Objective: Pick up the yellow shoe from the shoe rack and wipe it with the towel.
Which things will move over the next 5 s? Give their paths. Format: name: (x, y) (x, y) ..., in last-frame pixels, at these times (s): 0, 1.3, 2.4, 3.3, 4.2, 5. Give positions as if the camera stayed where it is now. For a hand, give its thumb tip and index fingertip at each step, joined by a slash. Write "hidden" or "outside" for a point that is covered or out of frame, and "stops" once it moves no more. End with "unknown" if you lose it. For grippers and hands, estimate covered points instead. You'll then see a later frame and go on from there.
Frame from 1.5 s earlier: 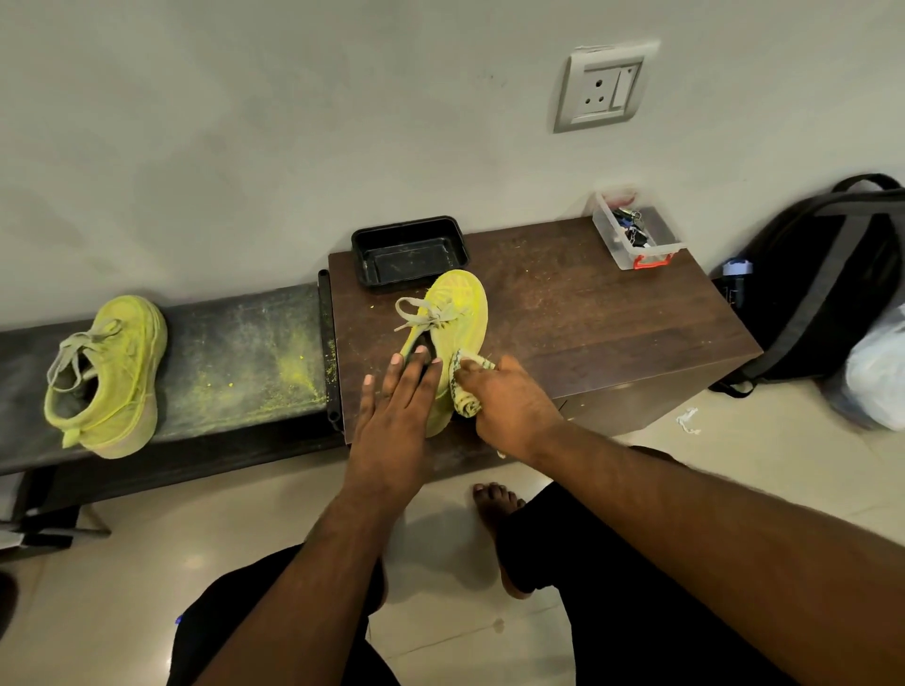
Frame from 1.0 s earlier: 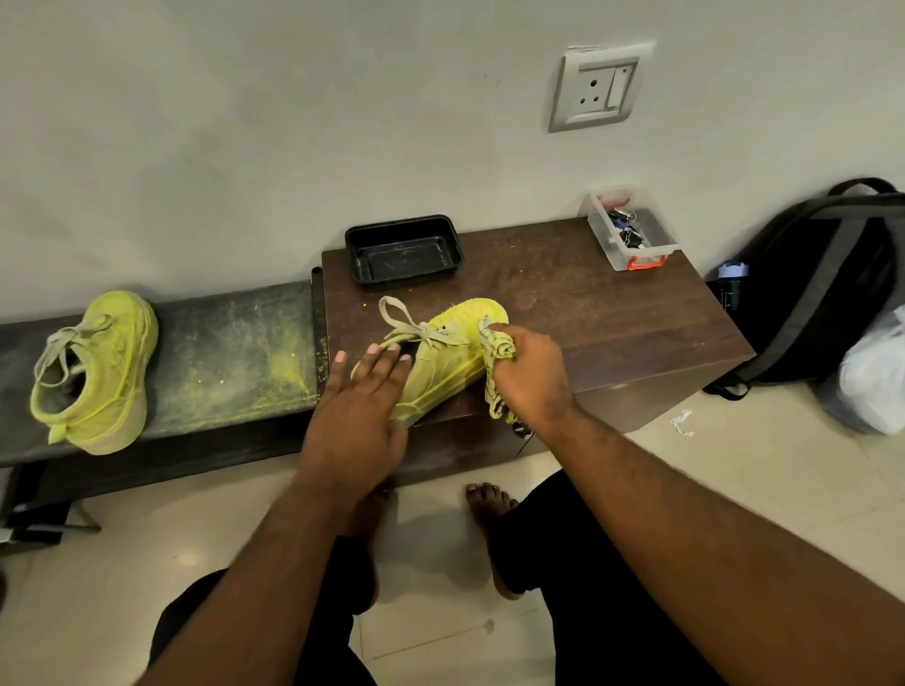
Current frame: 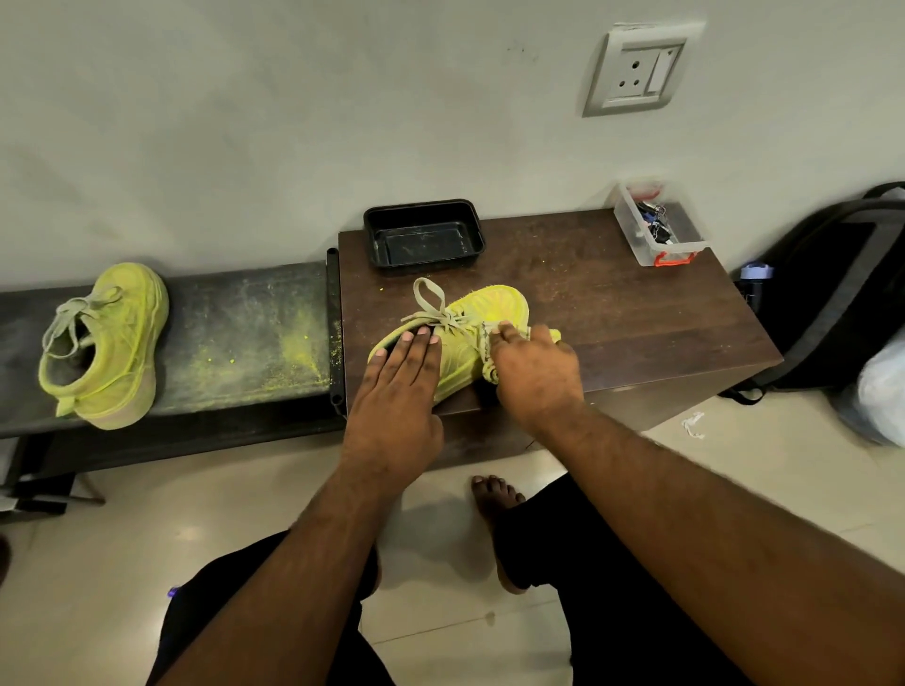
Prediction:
yellow sneaker: (450, 345) (456, 340) (442, 341) (444, 351) (434, 360) (440, 357)
yellow checked towel: (509, 345) (519, 336) (494, 382) (529, 372) (489, 313) (548, 313)
left hand: (433, 400)/(434, 322) (425, 418)/(429, 348) (407, 391)/(431, 315) (397, 396)/(433, 318) (449, 384)/(420, 316) (442, 384)/(417, 312)
right hand: (514, 366)/(500, 323) (521, 357)/(506, 338) (501, 383)/(484, 358) (534, 358)/(512, 344) (512, 333)/(472, 302) (571, 328)/(539, 336)

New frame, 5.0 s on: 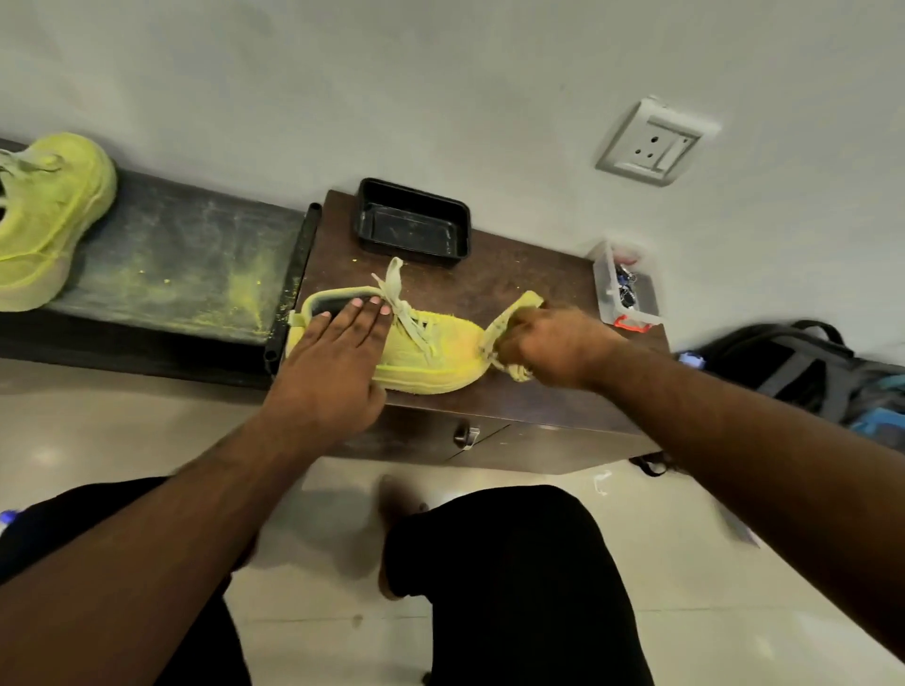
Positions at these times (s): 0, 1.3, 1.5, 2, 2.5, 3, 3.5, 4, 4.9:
yellow checked towel: (511, 335) (475, 338) (583, 265) (478, 334) (503, 352) (476, 355) (469, 363) (475, 371) (488, 325)
right hand: (527, 356)/(495, 354) (499, 372)/(455, 364) (515, 316)/(509, 315) (479, 364)/(463, 328) (515, 363)/(479, 351) (487, 384)/(442, 365) (481, 368)/(443, 353) (490, 366)/(450, 361) (499, 322)/(485, 315)

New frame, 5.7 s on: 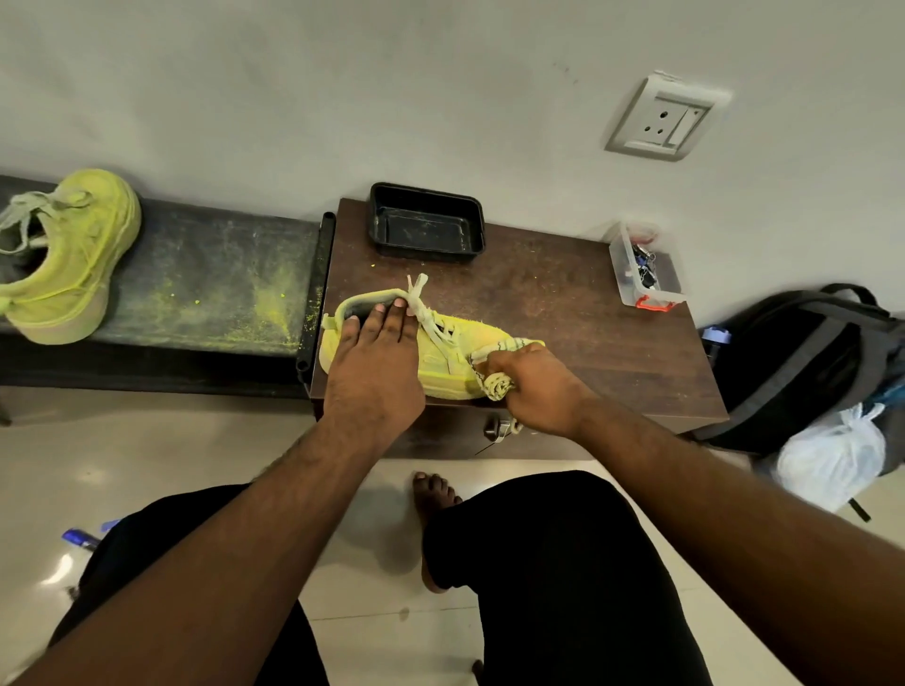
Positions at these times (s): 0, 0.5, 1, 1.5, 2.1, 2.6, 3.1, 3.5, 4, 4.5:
yellow sneaker: (424, 349) (423, 352) (421, 350) (420, 344) (429, 345) (424, 328) (410, 336) (404, 342) stops
yellow checked towel: (502, 368) (503, 379) (506, 359) (510, 336) (396, 364) (512, 361) (509, 353) (471, 390) (466, 376) (455, 384)
left hand: (416, 366)/(408, 295) (404, 366)/(407, 300) (383, 362)/(412, 297) (373, 338)/(417, 280) (358, 318)/(407, 301) (349, 321)/(417, 294) (353, 303)/(404, 290) (425, 355)/(388, 280) (399, 337)/(389, 279) (400, 334)/(391, 275)
right hand: (515, 395)/(478, 381) (517, 386)/(514, 344) (330, 462)/(315, 453) (526, 369)/(493, 313) (376, 428)/(355, 393) (506, 417)/(494, 401) (521, 354)/(495, 337) (488, 421)/(452, 356) (456, 412)/(429, 380) (458, 425)/(439, 409)

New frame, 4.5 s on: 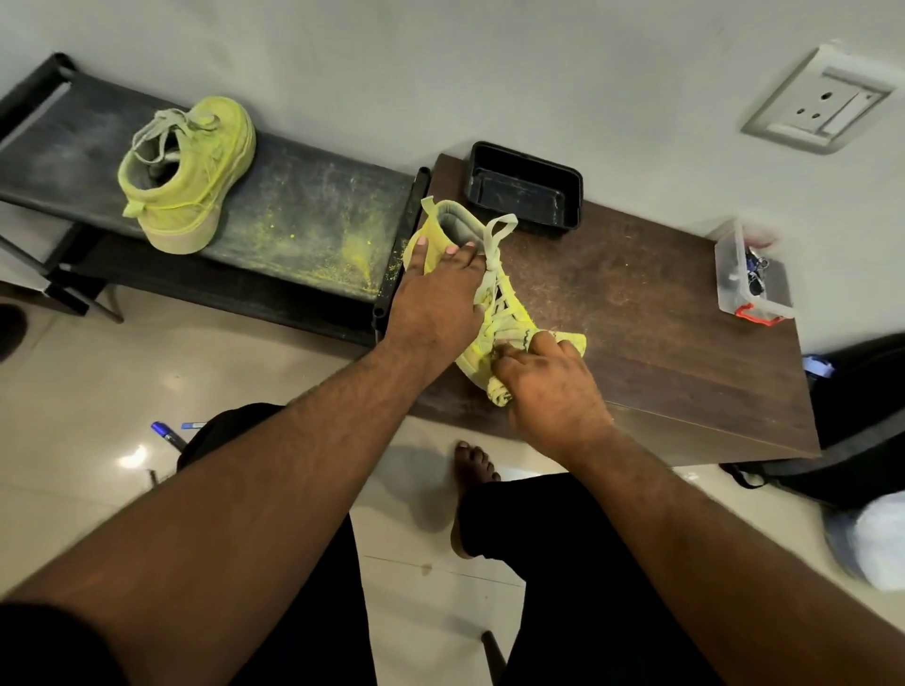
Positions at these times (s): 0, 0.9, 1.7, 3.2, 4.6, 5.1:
yellow checked towel: (529, 355) (514, 364) (509, 344) (516, 386) (518, 310) (562, 383)
right hand: (524, 397)/(507, 377) (520, 370)/(503, 345) (529, 369)/(503, 336) (518, 382)/(501, 353) (513, 307)/(498, 290) (558, 379)/(546, 357)

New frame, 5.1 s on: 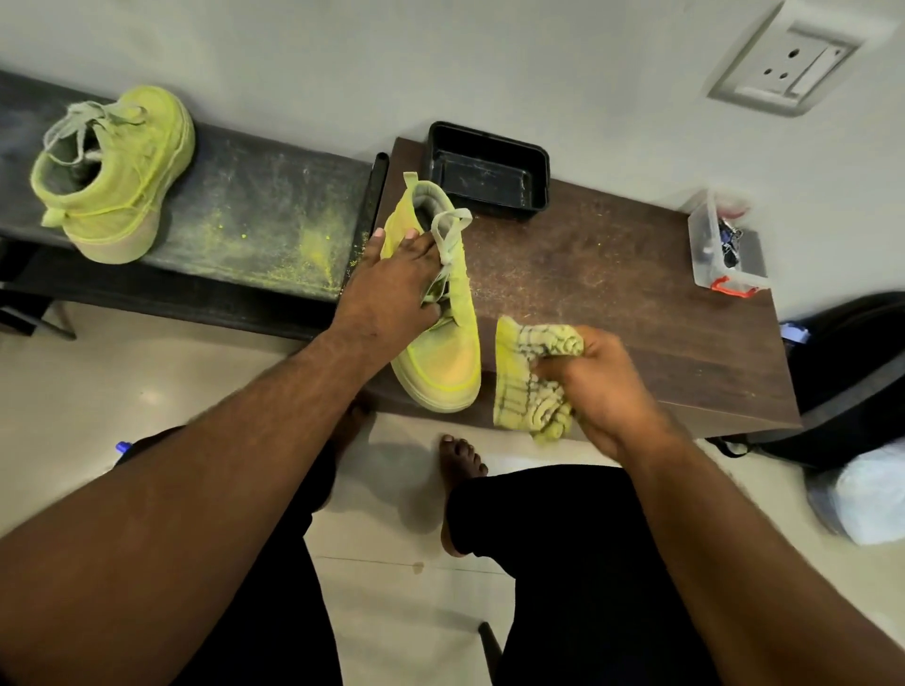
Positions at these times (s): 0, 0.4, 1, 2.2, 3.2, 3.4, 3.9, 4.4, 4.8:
yellow checked towel: (534, 376) (472, 297) (517, 316) (524, 301) (465, 334) (466, 274) (474, 343) (548, 255) (474, 299)
left hand: (440, 298)/(445, 228) (430, 295)/(443, 226) (429, 296)/(441, 235) (433, 291)/(446, 225) (442, 286)/(443, 243) (445, 282)/(451, 231) (431, 289)/(441, 237) (424, 316)/(433, 238) (429, 323)/(429, 246)
right hand: (530, 371)/(516, 349) (475, 325)/(459, 258) (534, 318)/(511, 254) (541, 311)/(527, 246) (454, 334)/(445, 293) (462, 257)/(447, 221) (482, 387)/(441, 312) (544, 292)/(558, 215) (480, 341)/(448, 272)

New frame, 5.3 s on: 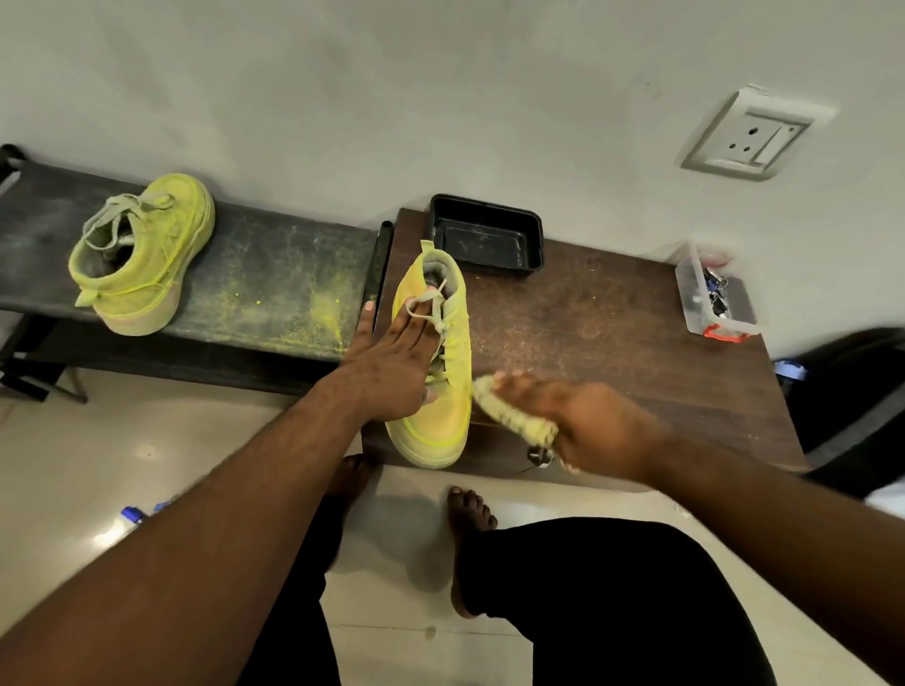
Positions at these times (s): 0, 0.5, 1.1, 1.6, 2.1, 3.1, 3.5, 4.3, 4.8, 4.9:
yellow sneaker: (433, 358) (432, 359) (434, 357) (432, 357) (437, 357) (430, 361) (436, 361) (417, 338) stops
yellow checked towel: (515, 414) (484, 377) (512, 335) (486, 392) (536, 393) (492, 516) (533, 409) (504, 340) (498, 329) (480, 334)
left hand: (439, 384)/(437, 307) (447, 379)/(438, 305) (448, 379)/(437, 303) (447, 380)/(436, 306) (446, 377)/(440, 301) (437, 392)/(437, 342) (429, 375)/(438, 312) (389, 315)/(399, 292) (356, 363)/(342, 330) (356, 367)/(345, 332)
right hand: (542, 423)/(491, 374) (495, 414)/(450, 357) (529, 346)/(505, 284) (508, 421)/(459, 362) (544, 395)/(524, 360) (489, 501)/(467, 484) (533, 408)/(521, 387) (488, 374)/(467, 299) (479, 366)/(459, 290) (460, 376)/(433, 296)

